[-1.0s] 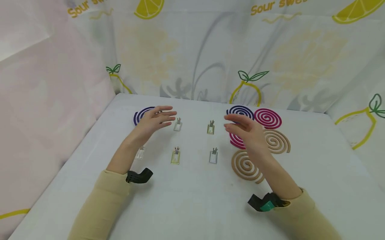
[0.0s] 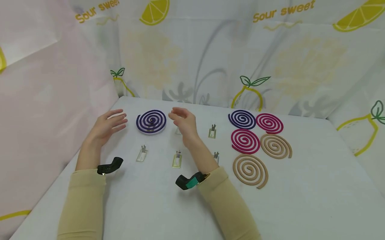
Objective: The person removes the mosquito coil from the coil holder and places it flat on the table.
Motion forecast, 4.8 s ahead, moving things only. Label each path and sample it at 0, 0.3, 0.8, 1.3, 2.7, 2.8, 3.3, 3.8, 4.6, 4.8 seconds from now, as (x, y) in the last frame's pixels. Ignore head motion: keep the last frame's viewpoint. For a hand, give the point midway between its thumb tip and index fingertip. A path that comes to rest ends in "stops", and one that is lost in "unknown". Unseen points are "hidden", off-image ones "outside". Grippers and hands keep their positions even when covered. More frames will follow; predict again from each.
purple spiral mosquito coil: (152, 121) (152, 121) (152, 121) (152, 121) (151, 119) (151, 119) (153, 118) (156, 118) (162, 115) (164, 114)
left hand: (120, 112) (119, 114) (120, 116) (126, 116) (130, 116) (130, 116) (134, 115) (138, 115) (145, 113) (147, 112)
right hand: (167, 112) (165, 117) (162, 122) (160, 126) (160, 125) (160, 125) (163, 123) (166, 121) (173, 116) (175, 115)

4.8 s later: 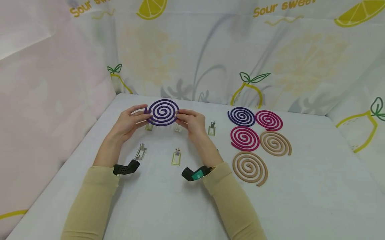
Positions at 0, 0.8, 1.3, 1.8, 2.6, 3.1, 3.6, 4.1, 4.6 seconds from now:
purple spiral mosquito coil: (163, 112) (168, 112) (179, 117) (187, 122) (208, 133) (220, 137) (234, 140) (242, 142) (254, 144)
left hand: (145, 110) (150, 109) (161, 115) (169, 119) (189, 129) (202, 132) (215, 134) (224, 136) (235, 139)
right hand: (174, 112) (180, 113) (190, 117) (199, 122) (222, 132) (234, 137) (248, 141) (257, 142) (268, 144)

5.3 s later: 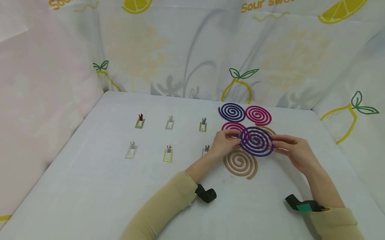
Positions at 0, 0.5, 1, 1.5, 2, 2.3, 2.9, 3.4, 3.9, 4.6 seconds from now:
purple spiral mosquito coil: (257, 141) (266, 145) (270, 153) (274, 159) (276, 161) (276, 163) (274, 164) stops
left hand: (238, 138) (247, 140) (251, 147) (254, 153) (255, 153) (255, 153) (254, 153) (253, 151) (242, 142) (182, 128)
right hand: (271, 140) (280, 142) (284, 149) (286, 154) (289, 157) (289, 158) (288, 158) (285, 158) stops

